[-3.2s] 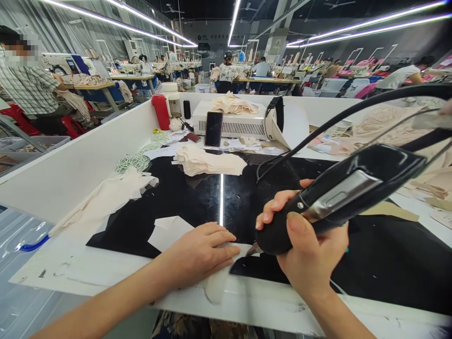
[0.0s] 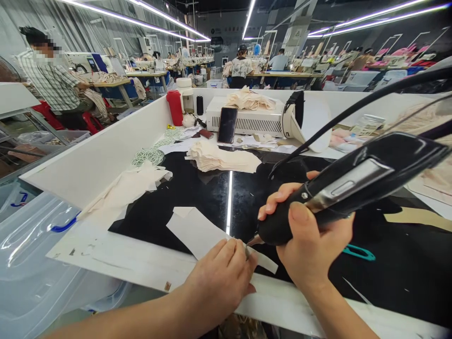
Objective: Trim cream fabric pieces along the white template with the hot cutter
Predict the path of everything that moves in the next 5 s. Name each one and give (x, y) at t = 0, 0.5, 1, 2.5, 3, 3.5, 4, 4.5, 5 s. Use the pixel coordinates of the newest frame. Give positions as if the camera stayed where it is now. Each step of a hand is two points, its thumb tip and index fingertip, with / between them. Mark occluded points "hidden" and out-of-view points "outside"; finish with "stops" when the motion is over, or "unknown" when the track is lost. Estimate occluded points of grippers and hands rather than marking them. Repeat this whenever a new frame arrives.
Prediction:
black electric hot cutter: (346, 186) (353, 196) (341, 188) (366, 198) (356, 199) (358, 199) (356, 201) (352, 200) (350, 188)
cream fabric piece with white template: (212, 240) (213, 238) (215, 237) (219, 230) (218, 232) (211, 238) (211, 234) stops
left hand: (257, 285)/(253, 252) (254, 281)/(244, 252) (250, 285)/(244, 254) (219, 236)/(221, 230) (219, 238)/(220, 230) (238, 259)/(239, 263) (239, 256)/(244, 255) (239, 255)/(242, 251) (238, 255)/(246, 251)
right hand: (286, 196)/(310, 182) (285, 204)/(319, 184) (282, 200)/(310, 181) (305, 202)/(326, 187) (297, 207)/(317, 188) (294, 209)/(316, 187) (296, 211)/(318, 189) (295, 209)/(317, 186) (292, 196)/(321, 177)

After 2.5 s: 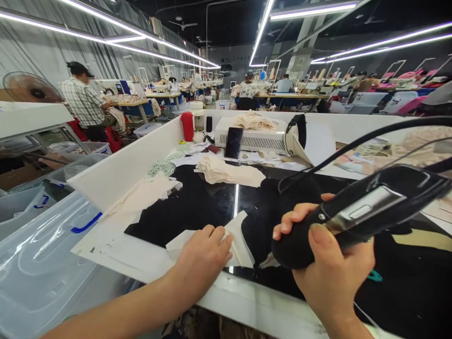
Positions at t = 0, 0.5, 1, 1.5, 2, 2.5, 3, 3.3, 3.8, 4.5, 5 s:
black electric hot cutter: (357, 213) (348, 213) (349, 213) (347, 214) (343, 214) (343, 203) (329, 196) (323, 191) (327, 221) (327, 215) (320, 205)
cream fabric piece with white template: (224, 242) (223, 244) (216, 249) (216, 245) (216, 246) (215, 244) (216, 245) (217, 245) (218, 262) (225, 262) (227, 264)
left hand: (224, 249)/(226, 243) (224, 250)/(226, 243) (243, 272)/(244, 277) (244, 270)/(249, 270) (244, 269)/(247, 266) (242, 269)/(251, 266) (243, 267)/(253, 267) (244, 267)/(254, 268) (262, 312)/(256, 279) (247, 285)/(251, 273) (251, 297)/(253, 275)
right hand: (302, 214)/(324, 202) (295, 217)/(316, 203) (292, 219)/(315, 201) (294, 221)/(316, 203) (292, 219)/(316, 200) (292, 208)/(319, 193) (281, 203)/(309, 190) (277, 198)/(304, 185) (288, 218)/(312, 200) (286, 210)/(314, 194) (277, 207)/(306, 191)

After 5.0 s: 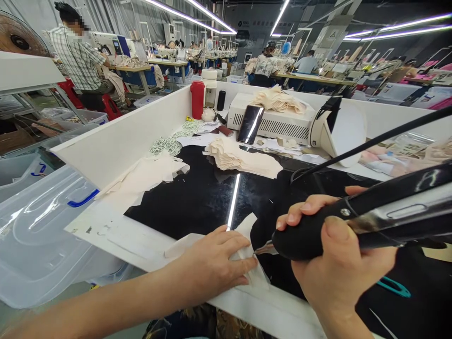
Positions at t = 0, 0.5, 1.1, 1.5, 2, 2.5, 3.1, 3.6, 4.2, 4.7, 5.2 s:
black electric hot cutter: (378, 213) (406, 247) (427, 245) (428, 245) (428, 233) (403, 222) (383, 204) (375, 193) (439, 182) (442, 182) outside
cream fabric piece with white template: (229, 251) (239, 267) (231, 264) (230, 266) (231, 266) (232, 266) (232, 266) (232, 266) (217, 258) (213, 252) (213, 251)
teal thread snips: (390, 285) (390, 285) (390, 285) (390, 285) (390, 285) (390, 285) (390, 285) (390, 285) (390, 285) (337, 259) (318, 249)
left hand: (251, 286)/(255, 265) (257, 270)/(257, 259) (239, 265)/(243, 253) (238, 281)/(246, 262) (240, 282)/(249, 263) (241, 281)/(250, 262) (242, 283)/(250, 264) (243, 283)/(252, 262) (229, 250)/(237, 240) (240, 245)/(235, 247) (230, 234)/(227, 234)
right hand: (314, 208)/(351, 192) (333, 232)/(365, 209) (335, 234)/(361, 211) (335, 235)/(359, 212) (339, 222)/(364, 204) (319, 211)/(357, 199) (309, 196)/(343, 188) (304, 189)/(339, 184) (320, 186)/(348, 183) (308, 223)/(315, 202) (329, 261)/(314, 245)

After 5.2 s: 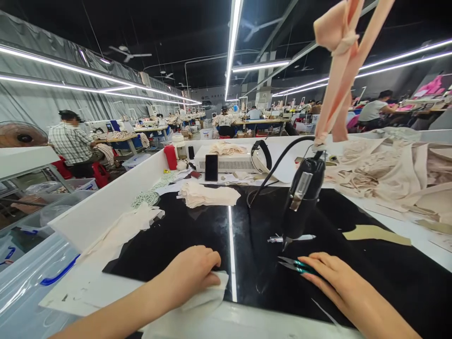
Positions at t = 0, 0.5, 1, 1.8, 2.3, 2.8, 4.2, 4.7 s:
cream fabric piece with white template: (201, 299) (196, 313) (213, 331) (205, 311) (203, 316) stops
teal thread snips: (299, 267) (308, 277) (295, 280) (268, 287) hidden hidden hidden (241, 325)
left hand: (216, 275)/(212, 274) (230, 300)/(222, 295) (249, 325)/(235, 309) (229, 297)/(216, 285) (224, 308)/(217, 293) (224, 315)/(219, 300) (219, 309)/(214, 299) (215, 315)/(216, 309)
right hand: (303, 274)/(295, 264) (305, 275)/(305, 284) unknown

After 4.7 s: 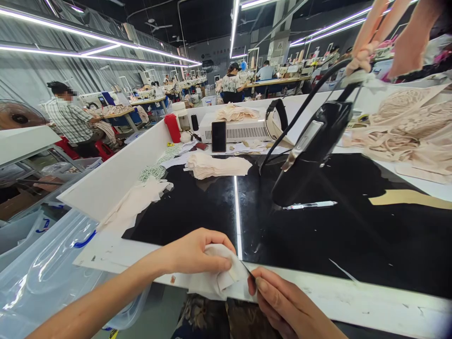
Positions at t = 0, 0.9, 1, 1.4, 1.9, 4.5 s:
cream fabric piece with white template: (218, 271) (217, 273) (217, 273) (219, 276) (219, 277) (216, 227)
teal thread snips: (253, 277) (251, 277) (251, 277) (250, 277) (250, 277) (303, 215)
left hand: (228, 270)/(229, 265) (228, 271)/(230, 267) (228, 272)/(230, 268) (229, 277)/(231, 271) (229, 279)/(232, 273) (198, 218)/(198, 217)

